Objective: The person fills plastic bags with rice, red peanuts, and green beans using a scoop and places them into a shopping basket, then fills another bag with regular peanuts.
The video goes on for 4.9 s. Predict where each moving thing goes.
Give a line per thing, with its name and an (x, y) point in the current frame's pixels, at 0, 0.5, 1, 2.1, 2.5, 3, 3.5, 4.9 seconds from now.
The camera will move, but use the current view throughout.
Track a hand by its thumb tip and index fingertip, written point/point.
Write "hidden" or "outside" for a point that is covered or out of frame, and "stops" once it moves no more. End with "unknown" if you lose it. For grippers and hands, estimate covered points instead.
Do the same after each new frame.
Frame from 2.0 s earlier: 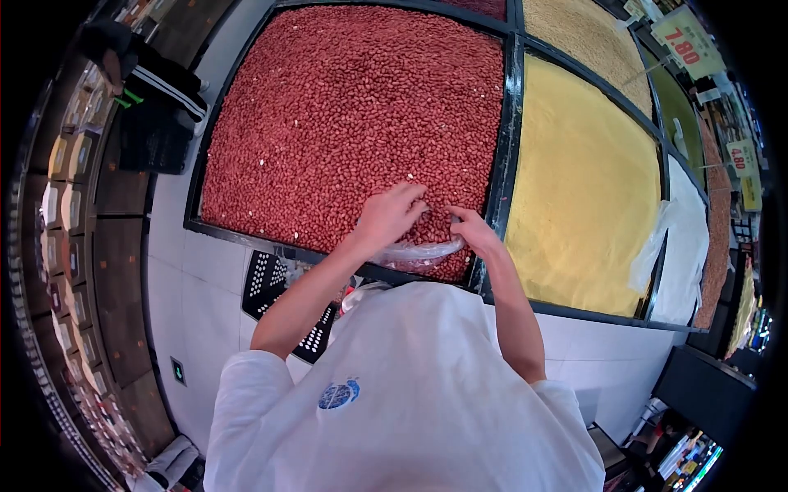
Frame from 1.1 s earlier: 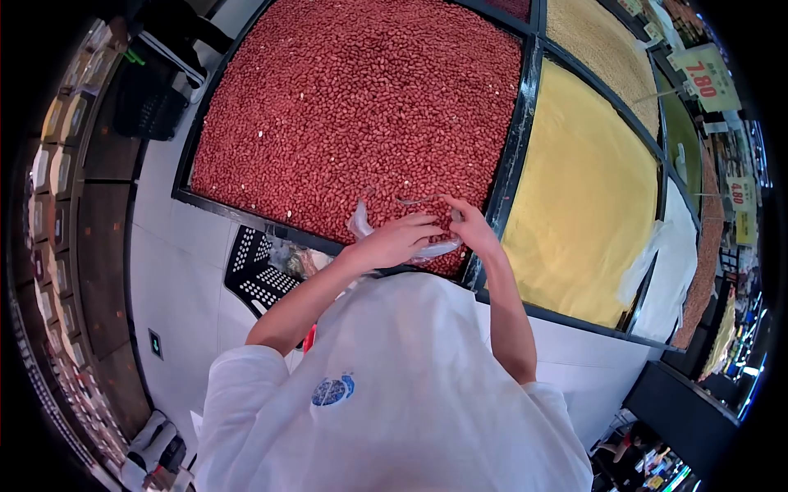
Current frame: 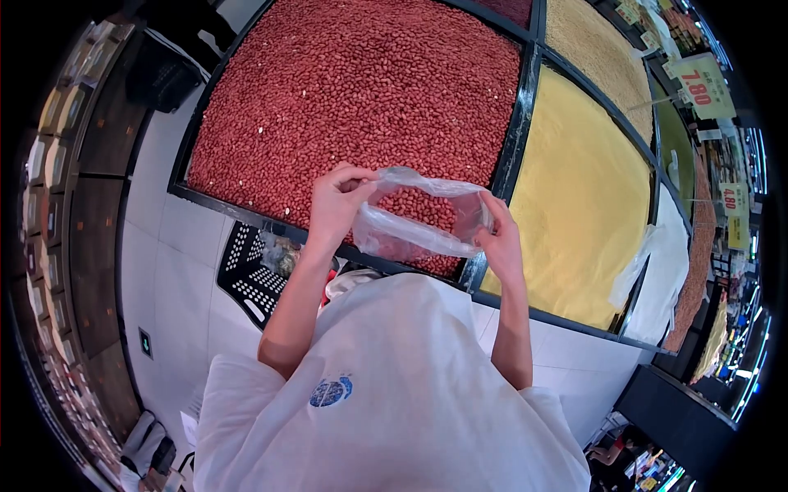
clear plastic bag of red peanuts: (419, 219) (420, 219) (427, 220) (420, 226) (437, 265) (432, 234) (405, 238) (433, 253)
left hand: (372, 185)/(376, 179) (371, 160)/(365, 147) (382, 181)/(387, 183) (435, 208)/(442, 192) (462, 243)/(472, 240) (403, 254)/(419, 204) (419, 228)/(414, 210) (414, 222)/(417, 212)
right hand: (484, 231)/(482, 193) (478, 227)/(482, 192) (491, 236)/(495, 195) (431, 251)/(457, 202) (418, 223)/(409, 214) (426, 209)/(429, 194) (400, 224)/(402, 215) (435, 242)/(441, 232)

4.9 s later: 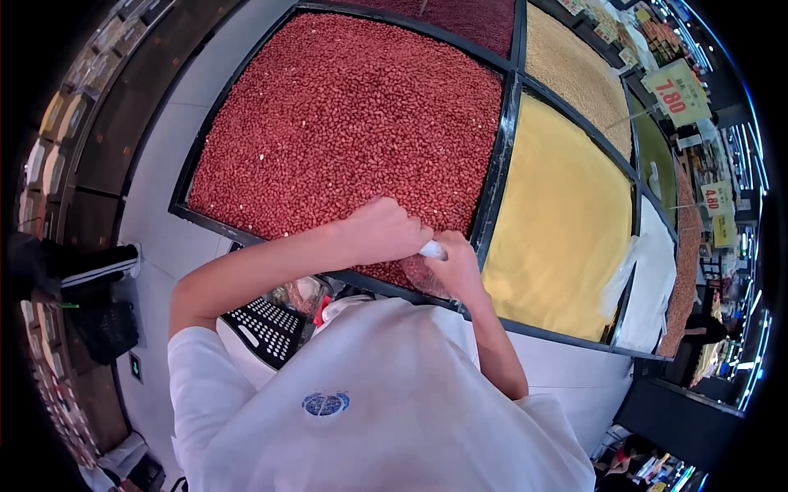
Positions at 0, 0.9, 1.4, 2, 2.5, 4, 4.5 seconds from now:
clear plastic bag of red peanuts: (426, 268) (390, 257) (401, 247) (407, 236) (408, 238) (385, 233) (353, 218)
left hand: (408, 240)/(411, 231) (390, 213)/(404, 208) (435, 243)/(436, 218) (410, 250)/(408, 245) (417, 261)/(406, 254) (374, 241)/(380, 203) (339, 248)/(378, 236)
right hand: (427, 259)/(432, 250) (418, 225)/(415, 217) (436, 216)/(432, 211) (419, 244)/(419, 233) (418, 258)/(420, 250) (423, 244)/(412, 227) (368, 246)/(355, 237)

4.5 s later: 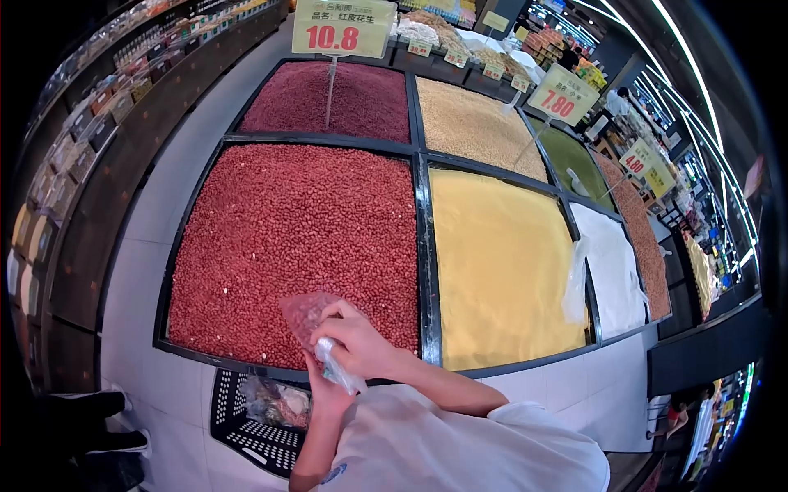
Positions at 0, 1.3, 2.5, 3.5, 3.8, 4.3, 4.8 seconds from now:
clear plastic bag of red peanuts: (315, 327) (257, 409) stops
black shopping basket with red handle: (264, 416) (239, 433) (241, 423) (140, 381) (123, 349) (118, 302) (126, 255)
left hand: (309, 352)/(337, 336) (305, 442)/(296, 437) (307, 451)/(302, 449) (165, 429)/(161, 426) (134, 394)/(131, 393) (122, 355)/(120, 351) (121, 309)/(119, 306)
right hand: (329, 343)/(317, 338) (296, 421)/(288, 415) (346, 398)/(341, 391) (179, 410)/(177, 404) (145, 383)/(145, 378) (130, 309)/(130, 305) (156, 250)/(158, 244)

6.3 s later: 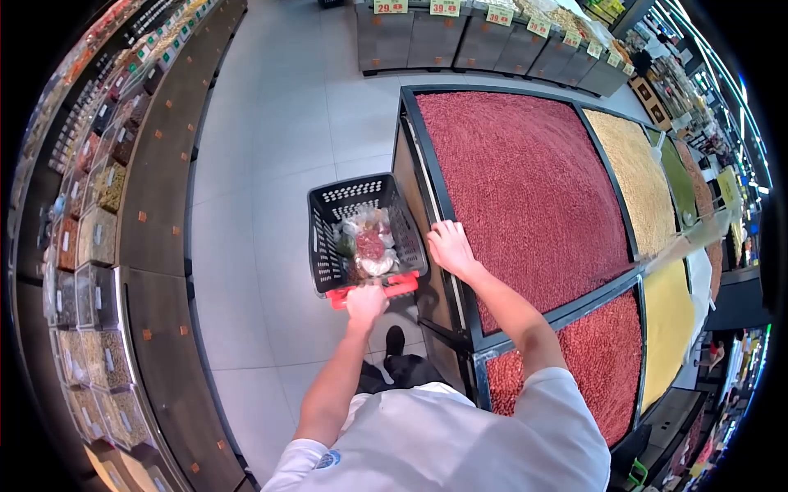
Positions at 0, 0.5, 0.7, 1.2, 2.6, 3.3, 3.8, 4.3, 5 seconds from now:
black shopping basket with red handle: (364, 236) (345, 163) (347, 141) (369, 111) (502, 96) (535, 98) (559, 108) (580, 112) (605, 121)
left hand: (379, 295)/(375, 290) (348, 179)/(346, 177) (337, 147)/(336, 145) (319, 90)/(318, 86) (482, 56)/(483, 54) (523, 59)/(523, 57) (557, 68)/(557, 66) (581, 80)/(582, 78) (611, 95)/(611, 94)
right hand: (432, 243)/(432, 237) (405, 163)/(409, 158) (404, 160)/(409, 157) (407, 161)/(410, 158) (467, 73)/(469, 73) (536, 60)/(543, 63) (561, 77)/(564, 78) (588, 87)/(590, 88) (617, 103)/(618, 103)

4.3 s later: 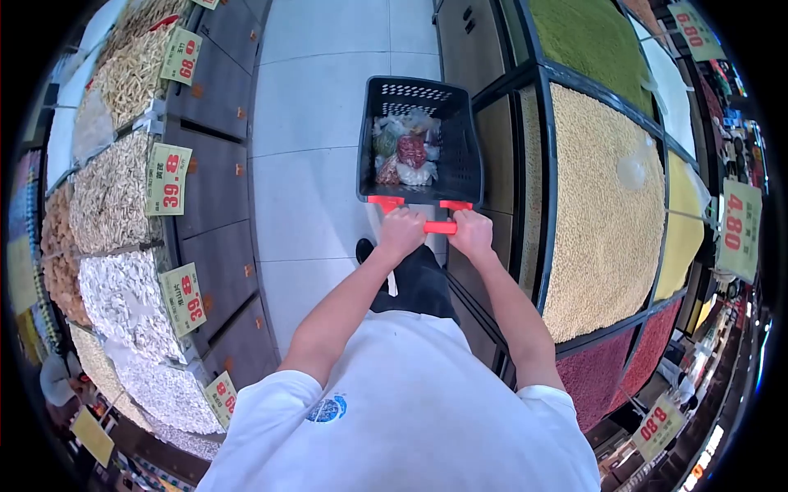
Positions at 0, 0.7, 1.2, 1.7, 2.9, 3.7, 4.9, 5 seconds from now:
black shopping basket with red handle: (419, 143) (417, 45) (408, 0) (399, 16) (399, 16) (399, 16) outside outside
clear plastic bag of green beans: (385, 144) (385, 144) (385, 144) (385, 144) (379, 98) (376, 97) (372, 45) (374, 30)
left hand: (422, 226)/(418, 223) (428, 59)/(425, 56) outside (397, 2)/(395, 6) (380, 64)/(375, 63) (373, 61)/(364, 61) (385, 14)/(385, 13) (384, 0)/outside
right hand: (451, 220)/(457, 221) (457, 58)/(461, 57) outside outside outside outside outside outside

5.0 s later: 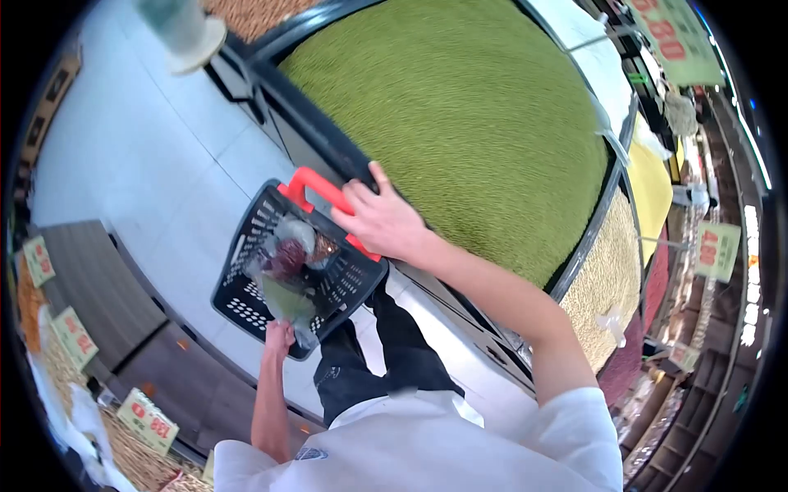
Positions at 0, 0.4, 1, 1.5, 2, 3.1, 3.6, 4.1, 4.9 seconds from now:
black shopping basket with red handle: (299, 268) (322, 285) stops
clear plastic bag of green beans: (287, 301) (332, 327) (583, 255) (617, 178) (621, 151) (641, 97) (617, 115) (601, 121) (590, 114)
left hand: (289, 323)/(289, 321) (355, 391)/(351, 409) (691, 273)/(690, 280) (662, 134)/(655, 122) (612, 91)/(597, 84) (600, 75)/(589, 58) (643, 129)/(633, 75) (620, 89)/(613, 69) (612, 61)/(603, 58)
right hand: (359, 224)/(344, 208) (391, 264)/(381, 239) (555, 285)/(541, 241) (623, 212)/(619, 190) (665, 183)/(662, 166) (679, 93)/(674, 79) (655, 96)/(645, 86) (641, 110)/(637, 109) (621, 156)/(620, 135)

